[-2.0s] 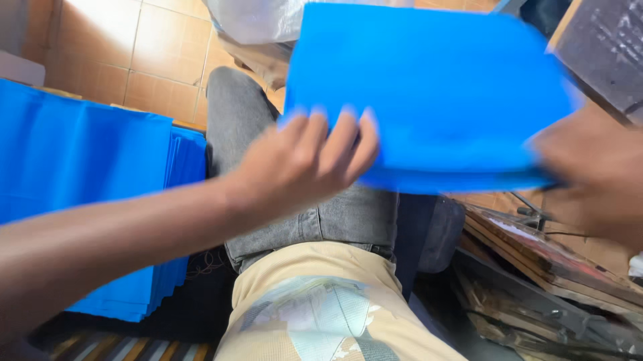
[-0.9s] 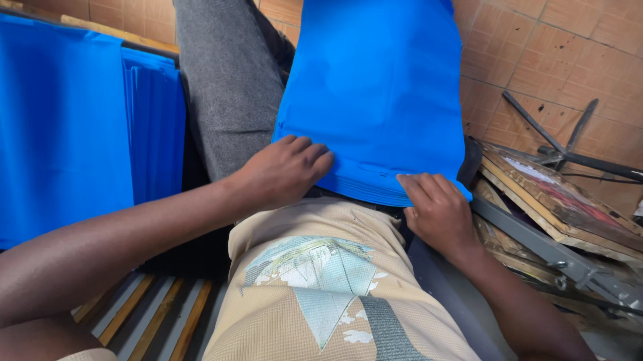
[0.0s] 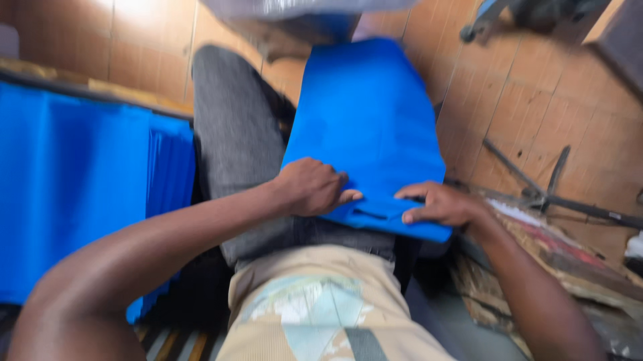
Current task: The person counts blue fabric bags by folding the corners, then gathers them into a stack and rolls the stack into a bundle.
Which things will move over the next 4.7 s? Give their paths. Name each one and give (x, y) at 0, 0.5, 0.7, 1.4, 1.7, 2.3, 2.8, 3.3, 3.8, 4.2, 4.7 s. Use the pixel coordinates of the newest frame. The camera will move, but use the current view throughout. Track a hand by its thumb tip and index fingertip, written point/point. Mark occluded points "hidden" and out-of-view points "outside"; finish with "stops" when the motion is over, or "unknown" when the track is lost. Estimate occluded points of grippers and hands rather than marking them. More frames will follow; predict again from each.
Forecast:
bundle of blue fabric bags: (367, 140) (368, 132) (368, 134) (375, 125) (381, 121) (375, 118) (379, 124) (385, 126) (384, 120) (393, 120) (399, 121)
left hand: (357, 193)/(329, 184) (358, 180)/(328, 190) (356, 171)/(332, 188) (356, 194)/(363, 151) (358, 187)/(360, 153) (354, 187)/(383, 141) (371, 185)/(385, 142) (363, 183)/(376, 132) (367, 166)/(390, 117) (370, 165)/(390, 121) (364, 153)/(395, 107)
right hand: (405, 219)/(391, 201) (368, 232)/(388, 193) (378, 225)/(388, 183) (401, 198)/(387, 161) (402, 189)/(387, 142) (380, 195)/(390, 157) (388, 196)/(401, 144) (399, 193)/(395, 140) (402, 173)/(398, 119) (395, 177)/(405, 125) (403, 161)/(400, 109)

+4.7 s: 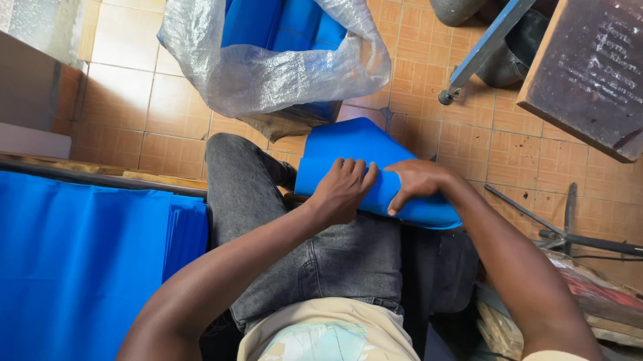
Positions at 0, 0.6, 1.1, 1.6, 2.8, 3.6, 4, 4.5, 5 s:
bundle of blue fabric bags: (378, 180) (378, 173) (381, 170) (380, 170) (371, 160) (374, 164) (375, 166) (381, 172) (368, 182)
left hand: (352, 210)/(373, 169) (358, 197)/(373, 156) (357, 200)/(371, 155) (360, 199)/(364, 149) (353, 183)/(353, 142) (359, 189)/(369, 140) (361, 193)/(376, 147) (351, 194)/(380, 163) (349, 203)/(383, 175)
right hand: (384, 215)/(378, 170) (394, 216)/(388, 158) (439, 193)/(439, 158) (437, 196)/(458, 174) (469, 157)/(445, 162) (461, 161)/(440, 179) (459, 151)/(439, 152) (462, 180)/(456, 168) (447, 188)/(457, 171)

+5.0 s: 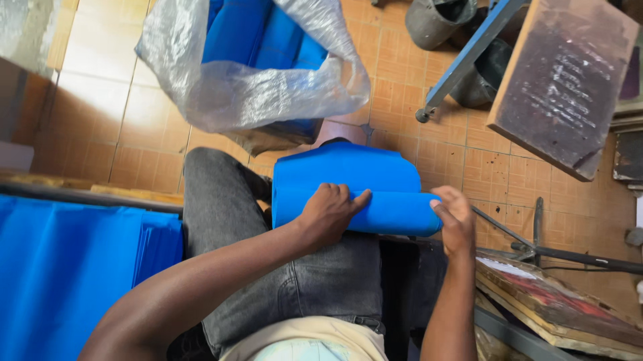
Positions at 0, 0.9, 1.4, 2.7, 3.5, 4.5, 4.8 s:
bundle of blue fabric bags: (357, 196) (361, 196) (366, 193) (362, 187) (352, 122) (318, 149) (314, 173)
left hand: (338, 216)/(371, 189) (346, 216)/(377, 173) (346, 215)/(364, 176) (292, 186)/(291, 178) (371, 239)/(336, 189) (341, 213)/(290, 172) (349, 198)/(288, 121)
right hand: (432, 201)/(442, 185) (382, 226)/(367, 191) (375, 233)/(372, 176) (369, 208)/(371, 170) (338, 172)/(367, 132) (310, 191)/(350, 161) (285, 217)/(337, 167)

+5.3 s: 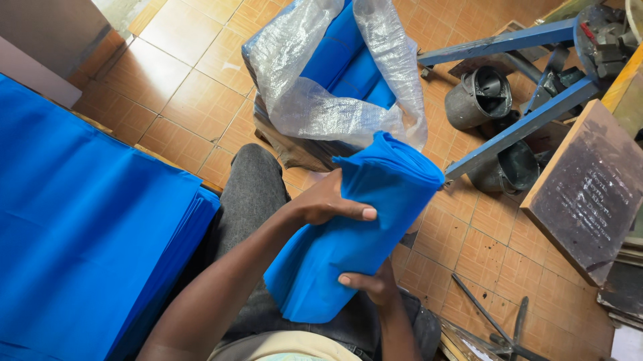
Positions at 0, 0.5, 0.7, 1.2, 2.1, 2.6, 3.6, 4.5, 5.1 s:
bundle of blue fabric bags: (352, 229) (352, 222) (362, 244) (363, 247) (364, 224) (358, 228) (351, 216) (342, 167) (320, 151)
left hand: (374, 214)/(387, 164) (385, 220)/(386, 173) (409, 255)/(399, 213) (408, 262)/(396, 209) (376, 258)/(363, 159) (358, 235)/(351, 158) (407, 217)/(373, 155) (358, 139)/(314, 54) (341, 132)/(277, 56)
right hand: (341, 275)/(357, 219) (400, 253)/(452, 195) (377, 259)/(425, 181) (395, 242)/(400, 208) (367, 263)/(381, 190) (368, 250)/(379, 217) (358, 224)/(392, 172) (314, 245)/(385, 199) (299, 255)/(365, 200)

